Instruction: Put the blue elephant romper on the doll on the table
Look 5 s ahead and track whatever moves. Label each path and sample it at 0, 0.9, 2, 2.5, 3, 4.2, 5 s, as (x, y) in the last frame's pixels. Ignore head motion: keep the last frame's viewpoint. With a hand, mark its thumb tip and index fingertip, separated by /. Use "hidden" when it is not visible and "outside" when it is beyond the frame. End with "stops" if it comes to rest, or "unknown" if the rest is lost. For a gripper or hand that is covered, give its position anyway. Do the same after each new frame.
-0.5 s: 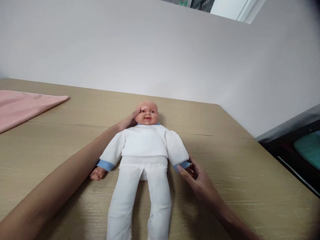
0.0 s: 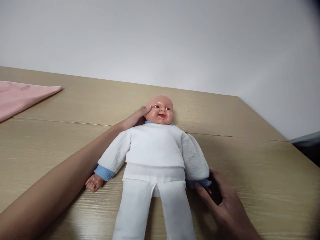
right hand: (196, 182)/(196, 171) (196, 182)/(196, 176) (225, 217)/(229, 186) unknown

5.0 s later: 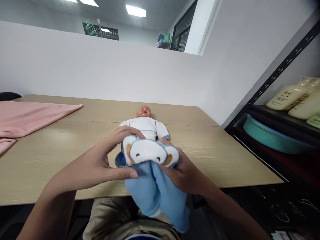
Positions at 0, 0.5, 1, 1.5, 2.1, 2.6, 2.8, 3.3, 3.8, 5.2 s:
blue elephant romper: (154, 179) (144, 179) (136, 185) (141, 178) (140, 187) (142, 190) (140, 185) (142, 174) (139, 165) (147, 165)
left hand: (141, 171)/(143, 142) (136, 151)/(141, 150) (123, 166)/(131, 167) (120, 194)/(142, 180) (132, 173)/(131, 176) (125, 178)/(127, 171) (124, 172)/(124, 163) (125, 165)/(129, 157) (115, 143)/(117, 148) (139, 162)/(142, 159)
right hand: (154, 164)/(152, 160) (145, 185)/(143, 172) (152, 198)/(137, 175) (145, 166)/(136, 152) (141, 169)/(138, 162) (138, 176)/(134, 168) (140, 175)/(134, 164) (136, 164)/(136, 157) (143, 148)/(144, 152) (151, 157)/(150, 157)

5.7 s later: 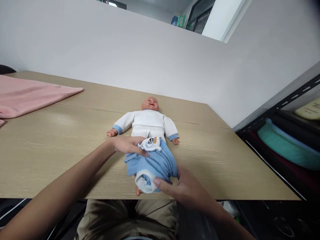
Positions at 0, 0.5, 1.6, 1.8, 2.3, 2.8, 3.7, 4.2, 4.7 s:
blue elephant romper: (154, 164) (161, 162) (165, 174) (164, 170) (165, 170) (165, 167) (160, 161) (156, 158) (150, 146)
left hand: (151, 160)/(152, 153) (155, 165)/(164, 155) (156, 166)/(164, 157) (158, 166)/(165, 155) (155, 170)/(170, 158) (163, 166)/(171, 155) (163, 163)/(166, 158) (147, 160)/(144, 146) (139, 132)/(137, 133)
right hand: (155, 179)/(153, 168) (165, 170)/(168, 161) (175, 183)/(175, 180) (176, 178)/(174, 175) (170, 170)/(170, 163) (176, 172)/(174, 163) (173, 169)/(170, 158) (172, 144)/(169, 145) (164, 138)/(162, 137)

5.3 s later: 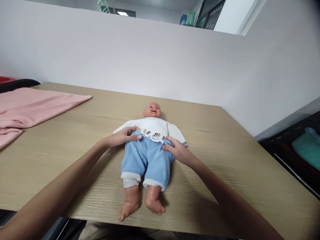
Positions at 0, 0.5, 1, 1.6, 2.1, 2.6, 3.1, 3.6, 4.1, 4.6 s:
blue elephant romper: (148, 155) (146, 154) (148, 152) (148, 152) (150, 148) (152, 153) (151, 150) (150, 150) (150, 150) (149, 147)
left hand: (142, 136)/(143, 136) (140, 138)/(143, 137) (136, 139)/(137, 137) (134, 138)/(137, 138) (137, 133)/(141, 130) (136, 131)/(136, 133) (138, 126)/(137, 130) (132, 119)/(131, 126) (134, 124)/(134, 126) (126, 125)/(125, 123)
right hand: (161, 145)/(160, 142) (158, 144)/(156, 137) (159, 135)/(161, 135) (162, 134)/(162, 139) (172, 134)/(166, 132) (171, 135)/(170, 137) (167, 126)/(168, 127) (150, 112)/(148, 112) (130, 123)/(126, 122) (140, 120)/(130, 118)

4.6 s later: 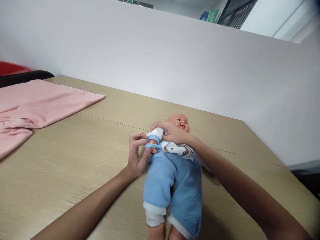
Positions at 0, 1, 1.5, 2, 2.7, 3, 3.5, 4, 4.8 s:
baby doll in white clothes: (175, 153) (172, 149) (174, 150) (178, 157) (180, 159) (180, 158) (177, 159) (184, 162) (182, 162)
blue elephant romper: (174, 177) (166, 172) (171, 175) (178, 180) (180, 181) (180, 180) (176, 181) (179, 184) (179, 183)
left hand: (148, 146)/(148, 143) (159, 127)/(154, 126) (164, 136)/(163, 133) unknown
right hand: (161, 136)/(151, 133) (171, 133)/(171, 133) (172, 134)/(173, 136) (180, 138)/(180, 140) (193, 148)/(197, 152) (202, 153)/(198, 147) (226, 175)/(223, 165) (226, 152)/(229, 144) (217, 157)/(210, 158)

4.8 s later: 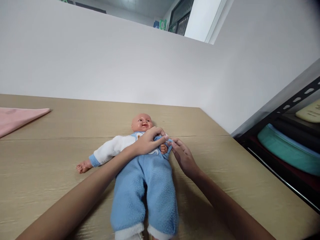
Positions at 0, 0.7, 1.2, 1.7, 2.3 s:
left hand: (169, 138)/(165, 140) (165, 134)/(161, 138) (165, 137)/(163, 136) (159, 135)/(162, 134) (159, 136)/(159, 135)

